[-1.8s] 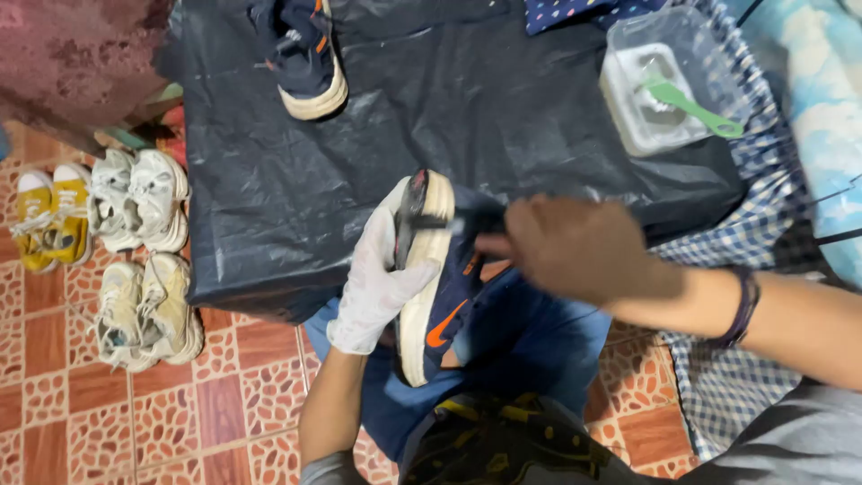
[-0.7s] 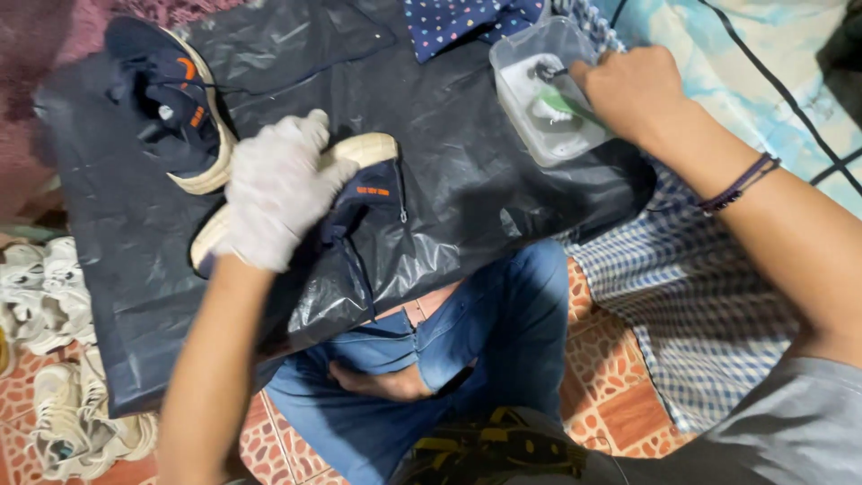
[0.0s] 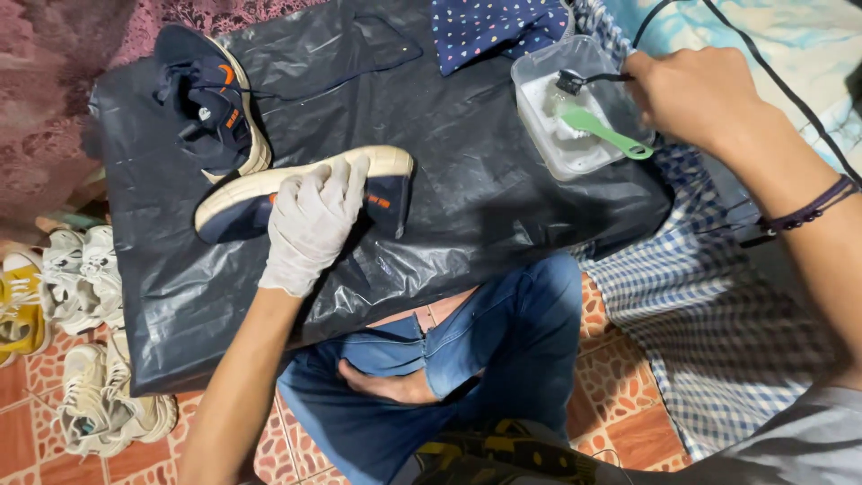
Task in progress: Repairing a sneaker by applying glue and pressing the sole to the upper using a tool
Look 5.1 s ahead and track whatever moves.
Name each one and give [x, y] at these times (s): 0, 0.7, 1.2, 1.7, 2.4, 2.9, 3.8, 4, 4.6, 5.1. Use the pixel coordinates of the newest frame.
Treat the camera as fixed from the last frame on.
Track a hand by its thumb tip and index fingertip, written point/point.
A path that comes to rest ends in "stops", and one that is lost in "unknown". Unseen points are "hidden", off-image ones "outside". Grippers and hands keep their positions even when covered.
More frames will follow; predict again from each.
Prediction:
navy sneaker with orange swoosh: [304, 193] [325, 226] [325, 218] [325, 219] [356, 206] [360, 206] [364, 205] [368, 209] [375, 211] [375, 211]
small black brush: [603, 78] [603, 86] [605, 70] [607, 90] [434, 235] [442, 276] [429, 243] [427, 249] [435, 278] [427, 227]
left hand: [343, 173]/[359, 159] [332, 261]/[275, 205] [349, 264]/[340, 239] [394, 254]/[378, 248] [379, 253]/[374, 270] [373, 246]/[372, 273] [372, 244]/[371, 268] [372, 251]/[371, 278] stops
right hand: [640, 100]/[650, 78] [637, 96]/[639, 78] [643, 77]/[658, 59] [647, 96]/[663, 84] [457, 229]/[467, 229] [462, 274]/[481, 266] [448, 248]/[463, 215] [451, 250]/[467, 221] [445, 276]/[468, 250] [441, 232]/[474, 216]

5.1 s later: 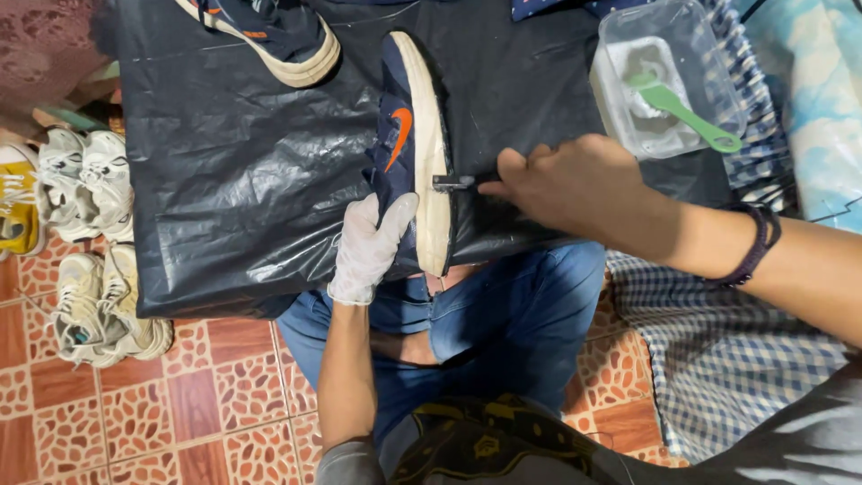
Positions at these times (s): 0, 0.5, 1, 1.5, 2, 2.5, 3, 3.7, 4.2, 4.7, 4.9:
navy sneaker with orange swoosh: [414, 155] [414, 155] [413, 156] [422, 163] [424, 164] [424, 163] [423, 163] [426, 161] [426, 158] [433, 126] [411, 122]
small black brush: [477, 181] [473, 245] [480, 170] [467, 196] [460, 204] [461, 171] [450, 199] [462, 178] [445, 276] [457, 215] [453, 245]
left hand: [405, 203]/[397, 230] [404, 202]/[398, 228] [404, 203]/[396, 230] [397, 199]/[401, 227] [396, 196]/[400, 223] [394, 195]/[398, 223] [396, 197]/[403, 218] [394, 193]/[408, 214] [395, 185]/[407, 205] [396, 147]/[401, 166] [374, 110]/[390, 125]
right hand: [492, 188]/[532, 176] [488, 258]/[528, 238] [491, 189]/[535, 180] [481, 213]/[520, 188] [476, 208]/[520, 195] [473, 175]/[517, 171] [460, 199]/[498, 186] [475, 188]/[516, 184] [450, 291]/[497, 264] [470, 227]/[515, 214] [464, 246]/[503, 237]

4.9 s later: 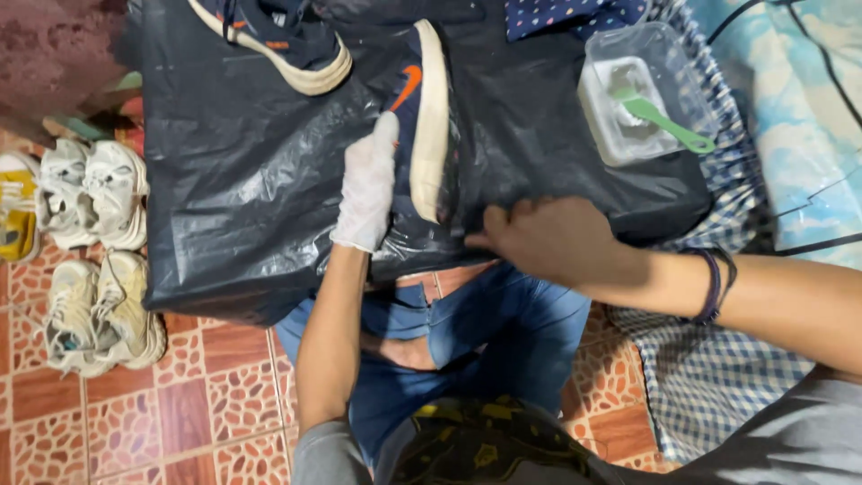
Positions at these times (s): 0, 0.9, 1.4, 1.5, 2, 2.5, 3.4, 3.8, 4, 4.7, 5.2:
small black brush: [465, 236] [485, 161] [478, 229] [477, 200] [490, 163] [486, 185] [489, 155] [488, 183] [490, 130] [480, 185] [485, 188]
left hand: [391, 115]/[403, 132] [410, 145]/[416, 163] [412, 141]/[416, 160] [407, 142]/[414, 160] [405, 138]/[411, 152] [412, 141]/[412, 152] [409, 142]/[405, 152] [412, 143]/[403, 156] [407, 147]/[393, 177] [405, 143]/[402, 155] [406, 143]/[404, 159]
right hand: [476, 237]/[512, 228] [492, 173]/[536, 167] [493, 237]/[525, 224] [494, 221]/[532, 210] [495, 176]/[541, 171] [501, 192]/[541, 186] [497, 172]/[539, 163] [504, 192]/[539, 174] [495, 135]/[538, 127] [488, 182]/[526, 176] [492, 200]/[535, 195]

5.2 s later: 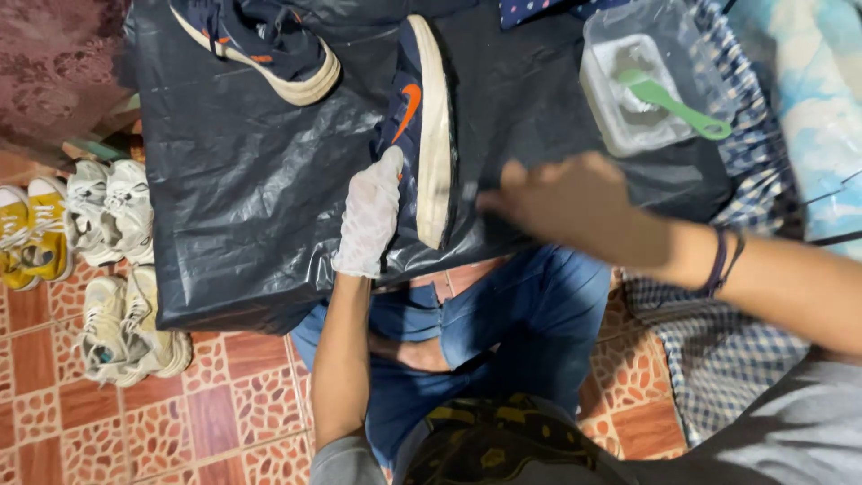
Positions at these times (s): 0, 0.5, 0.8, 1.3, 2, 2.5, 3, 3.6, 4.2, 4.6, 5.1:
navy sneaker with orange swoosh: [420, 132] [419, 136] [420, 134] [424, 129] [390, 180] [389, 191] [390, 188] [382, 200] [379, 186] [360, 198] [363, 193]
small black brush: [477, 194] [470, 215] [467, 210] [470, 245] [440, 258] [448, 240] [435, 227] [406, 270] [393, 235] [384, 233] [362, 238]
left hand: [396, 151]/[398, 164] [397, 158]/[397, 173] [398, 160]/[404, 179] [426, 168]/[414, 187] [347, 160]/[375, 152] [374, 178]/[386, 173] [349, 220]/[353, 217] [385, 233]/[379, 231] [387, 270]/[372, 273] [358, 302]/[316, 297] [384, 266]/[316, 255]
right hand: [485, 206]/[531, 198] [481, 225]/[521, 212] [475, 223]/[520, 213] [475, 260]/[506, 236] [440, 271]/[474, 260] [451, 253]/[486, 260] [438, 246]/[478, 254] [410, 284]/[455, 290] [397, 251]/[437, 249] [388, 246]/[430, 246] [384, 243]/[368, 234]

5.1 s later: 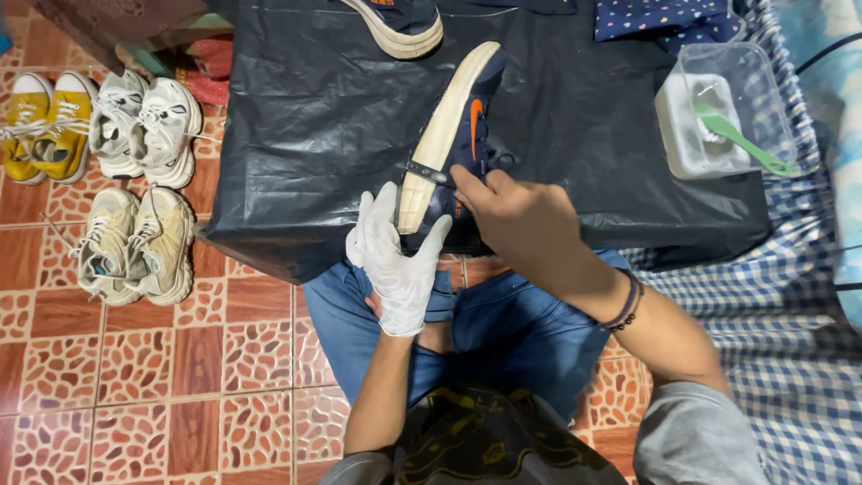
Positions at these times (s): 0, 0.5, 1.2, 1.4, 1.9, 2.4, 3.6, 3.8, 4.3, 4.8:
small black brush: [447, 179] [452, 164] [455, 162] [453, 166] [465, 125] [438, 197] [449, 176] [484, 120] [484, 137] [483, 145]
right hand: [469, 188]/[453, 178] [480, 168]/[462, 167] [482, 162]/[465, 164] [465, 173]/[453, 164] [479, 132]/[471, 116] [466, 195]/[443, 189] [487, 180]/[446, 161] [500, 138]/[494, 116] [494, 136]/[496, 129] [502, 147]/[488, 139]

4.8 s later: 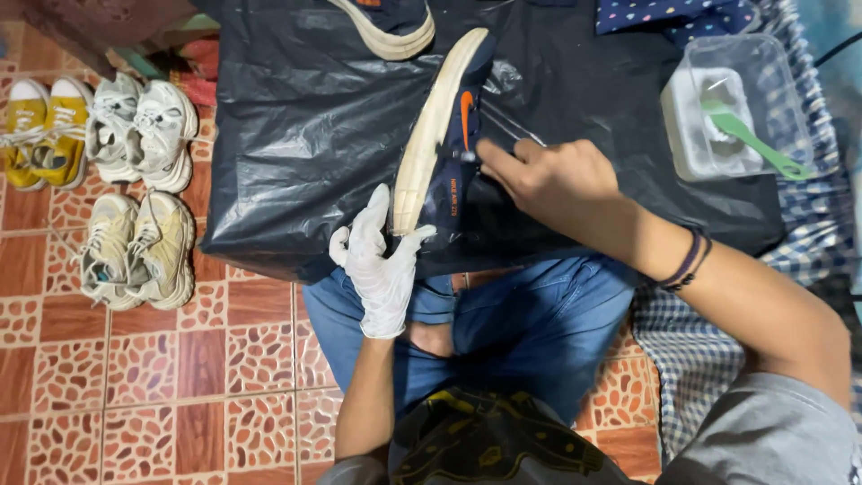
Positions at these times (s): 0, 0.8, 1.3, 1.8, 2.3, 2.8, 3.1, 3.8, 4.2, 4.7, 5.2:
small black brush: [473, 158] [485, 108] [469, 152] [475, 117] [465, 143] [479, 117] [472, 145] [473, 146] [477, 117] [484, 133] [471, 164]
right hand: [492, 159]/[479, 150] [497, 116]/[488, 100] [483, 157]/[477, 145] [488, 127]/[480, 117] [480, 148]/[477, 148] [492, 125]/[496, 123] [484, 151]/[487, 145] [483, 157]/[492, 142] [483, 125]/[511, 132] [494, 138]/[522, 143] [484, 174]/[504, 175]

